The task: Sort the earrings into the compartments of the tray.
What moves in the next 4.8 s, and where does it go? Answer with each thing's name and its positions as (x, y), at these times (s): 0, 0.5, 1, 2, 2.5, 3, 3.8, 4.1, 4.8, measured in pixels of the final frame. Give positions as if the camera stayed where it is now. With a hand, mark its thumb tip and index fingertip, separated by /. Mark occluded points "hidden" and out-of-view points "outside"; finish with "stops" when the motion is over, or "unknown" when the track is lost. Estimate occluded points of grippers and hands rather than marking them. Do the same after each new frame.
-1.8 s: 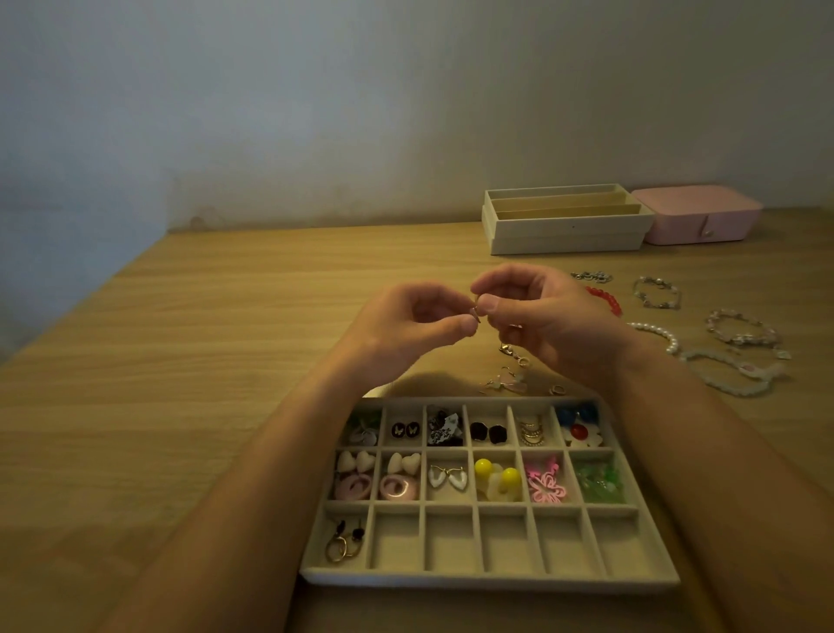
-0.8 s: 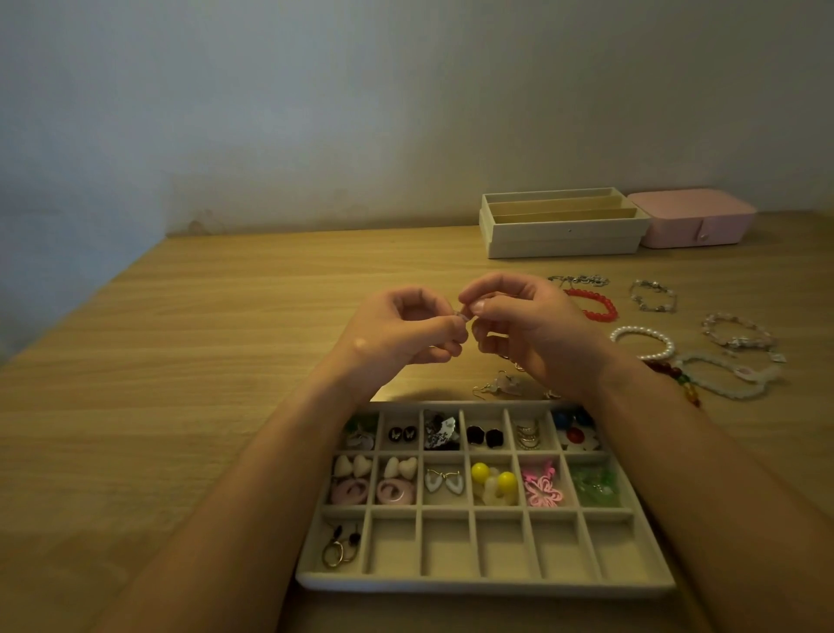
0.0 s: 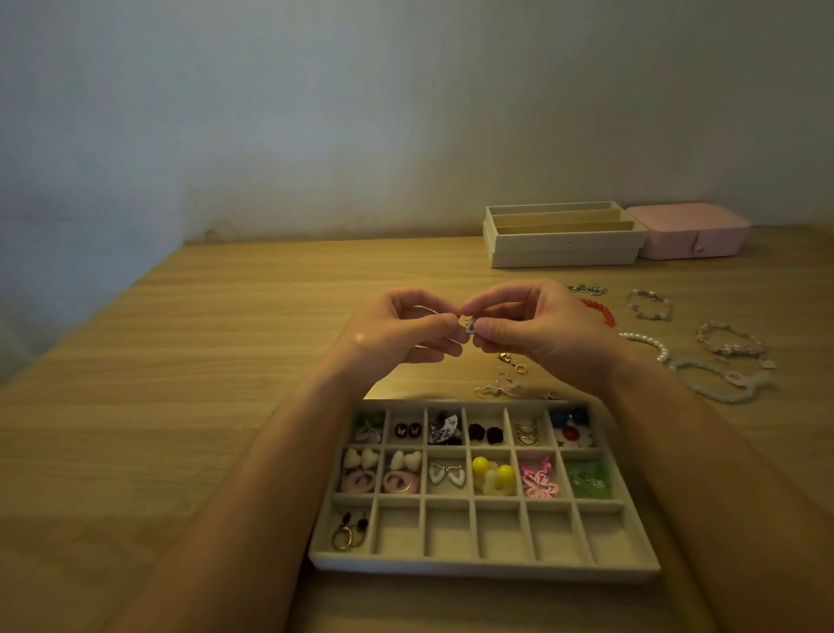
white triangle earring: (468, 324) (432, 409) (396, 527) (384, 506) (397, 541) stops
white triangle earring: hidden hidden hidden hidden hidden hidden (472, 313) (467, 322) (430, 398)
left hand: (456, 319)/(460, 316) (397, 388)/(404, 389) (336, 507)/(347, 493) (348, 501)/(355, 499) (368, 428)/(379, 428) (464, 328)/(472, 328) (470, 323)/(468, 319) (466, 324)/(461, 331) (411, 396)/(417, 400)
right hand: (477, 328)/(462, 314) (433, 407)/(421, 405) (393, 521)/(387, 511) (393, 496)/(370, 493) (430, 440)/(417, 435) (502, 332)/(492, 321) (475, 306)/(465, 311) (465, 317)/(452, 312) (431, 400)/(422, 394)

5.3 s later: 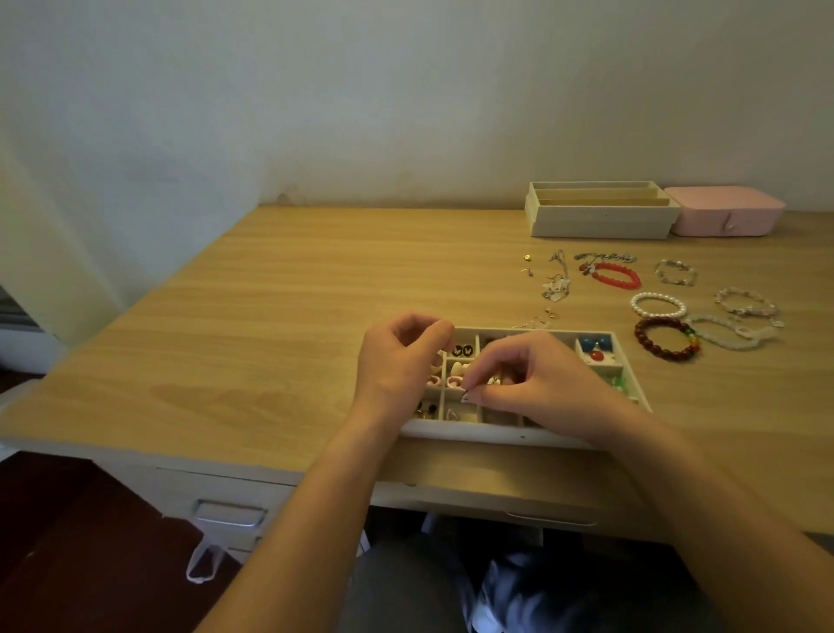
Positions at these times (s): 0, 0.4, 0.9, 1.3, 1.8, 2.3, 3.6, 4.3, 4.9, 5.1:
gold hoop earring with charm: (550, 313) (550, 313) (550, 313) (550, 313) (550, 313) (550, 313) (550, 313) (546, 285) (542, 257) (540, 256)
left hand: (447, 328)/(451, 334) (450, 332)/(452, 338) (448, 333)/(449, 338) (435, 362)/(457, 354) (435, 385)/(460, 399) (437, 386)/(467, 397) (525, 289)/(530, 295) (522, 300)/(526, 303) (538, 261)/(541, 256) (543, 265)/(538, 259)
right hand: (467, 397)/(461, 394) (467, 408)/(463, 400) (466, 402)/(450, 400) (504, 365)/(491, 370) (518, 361)/(498, 366) (518, 359)/(499, 364) (549, 291)/(543, 288) (544, 305)/(539, 303) (545, 253)/(540, 245) (545, 253)/(537, 247)

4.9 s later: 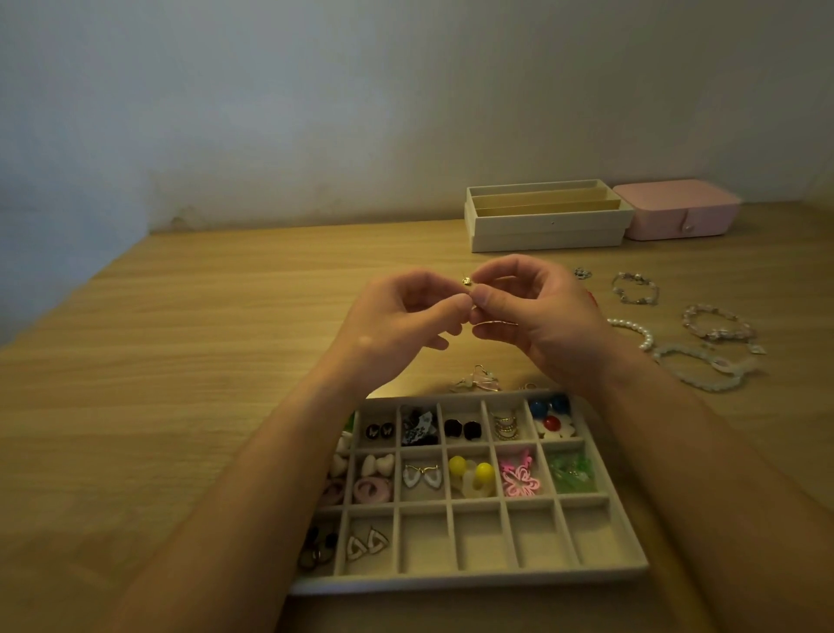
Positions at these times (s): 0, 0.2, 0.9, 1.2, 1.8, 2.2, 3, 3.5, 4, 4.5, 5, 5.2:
gold hoop earring with charm: (472, 300) (470, 299) (462, 296) (463, 299) (461, 304) (462, 308) (449, 313) (394, 523) (385, 594) (398, 596) outside outside
left hand: (467, 305)/(471, 298) (473, 312)/(466, 304) (455, 292)/(456, 286) (451, 294)/(456, 289) (460, 320)/(456, 299) (458, 325)/(451, 303) (444, 330)/(438, 298) (410, 502)/(394, 459) (404, 541)/(385, 511) (400, 537)/(409, 523) (364, 489)/(367, 479) (364, 468)/(369, 456)
right hand: (476, 294)/(470, 280) (473, 298)/(465, 286) (465, 296)/(462, 297) (466, 299)/(458, 305) (466, 301)/(457, 294) (467, 304)/(458, 297) (449, 301)/(446, 295) (419, 470)/(411, 455) (423, 519)/(409, 511) (430, 518)/(416, 515) (412, 536)/(396, 550) (403, 539)/(388, 559)

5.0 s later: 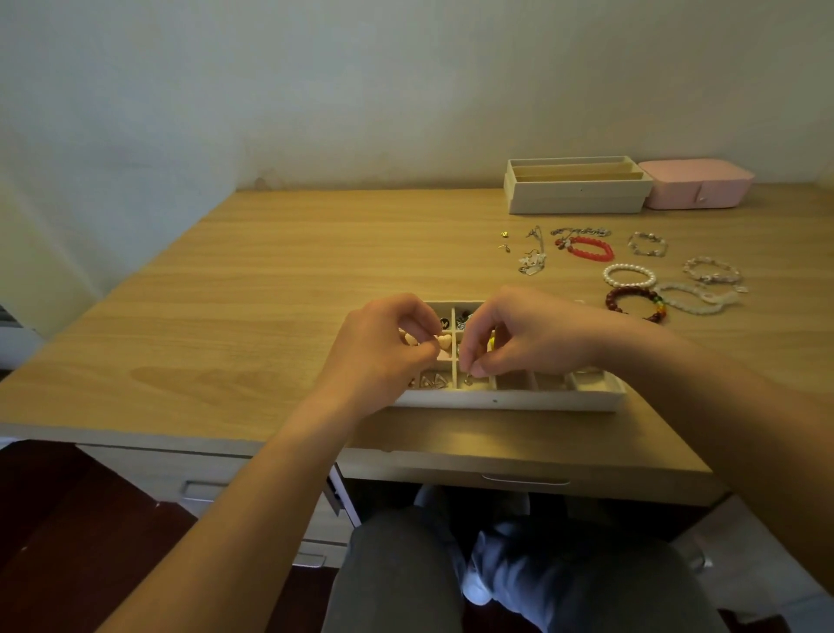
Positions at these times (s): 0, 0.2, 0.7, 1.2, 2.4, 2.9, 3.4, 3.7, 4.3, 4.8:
gold hoop earring with charm: (468, 378) (464, 382) (468, 382) (503, 384) stops
gold hoop earring with charm: (550, 306) (550, 306) (550, 306) (550, 306) (550, 306) (550, 306) (550, 306) (543, 306) (549, 251) (540, 253)
left hand: (435, 344)/(440, 332) (435, 332)/(441, 320) (431, 337)/(433, 326) (428, 338)/(428, 325) (428, 329)/(433, 320) (505, 306)/(502, 279) (501, 321)/(507, 322) (507, 321)/(512, 320) (530, 298)/(534, 292) (551, 255)/(544, 249)
right hand: (468, 371)/(458, 376) (461, 375)/(451, 382) (466, 372)/(452, 378) (478, 349)/(457, 362) (484, 337)/(466, 354) (574, 289)/(551, 276) (605, 274)/(586, 274) (537, 294)/(529, 291) (553, 246)/(550, 241) (541, 249)/(532, 243)

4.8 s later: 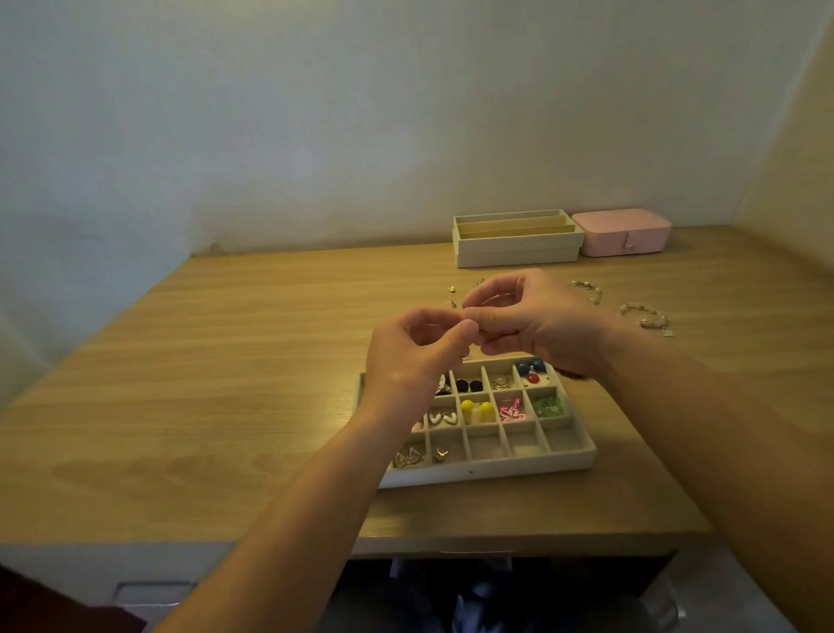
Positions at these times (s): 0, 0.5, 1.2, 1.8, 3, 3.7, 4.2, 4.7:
gold hoop earring with charm: (469, 319) (450, 329) (446, 335) (446, 365) (451, 452) stops
left hand: (474, 325)/(468, 318) (453, 339)/(450, 332) (442, 347)/(444, 334) (414, 381)/(423, 369) (393, 388)/(407, 386) (385, 405)/(410, 389) (403, 430)/(432, 412) (424, 441)/(454, 425)
right hand: (464, 319)/(459, 311) (454, 331)/(445, 309) (451, 327)/(442, 313) (449, 365)/(439, 348) (450, 443)/(433, 440) (450, 418)/(428, 424) (469, 427)/(437, 443) (480, 393)/(452, 402)

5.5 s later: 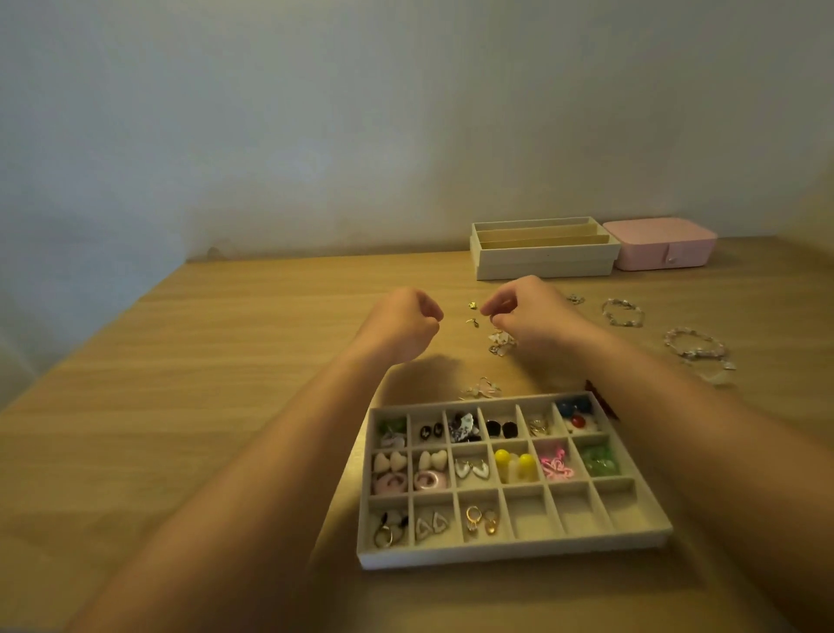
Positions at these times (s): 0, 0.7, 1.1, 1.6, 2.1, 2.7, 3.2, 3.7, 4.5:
black square stud earring: (474, 322) (472, 324) (479, 303) (496, 313) (492, 314) (490, 316) (492, 322) (516, 474) (519, 519)
left hand: (429, 320)/(442, 318) (443, 311)/(449, 318) (483, 317)/(479, 293) (485, 313)/(491, 309) (485, 308)/(484, 311) (480, 310)/(487, 314) (459, 301)/(465, 306) (463, 431)/(484, 426) (465, 450)/(489, 448)
right hand: (494, 315)/(478, 307) (475, 317)/(465, 316) (475, 308)/(472, 303) (500, 310)/(486, 305) (501, 321)/(488, 306) (498, 319)/(485, 302) (495, 324)/(487, 316) (514, 465)/(503, 454) (512, 505)/(511, 489)

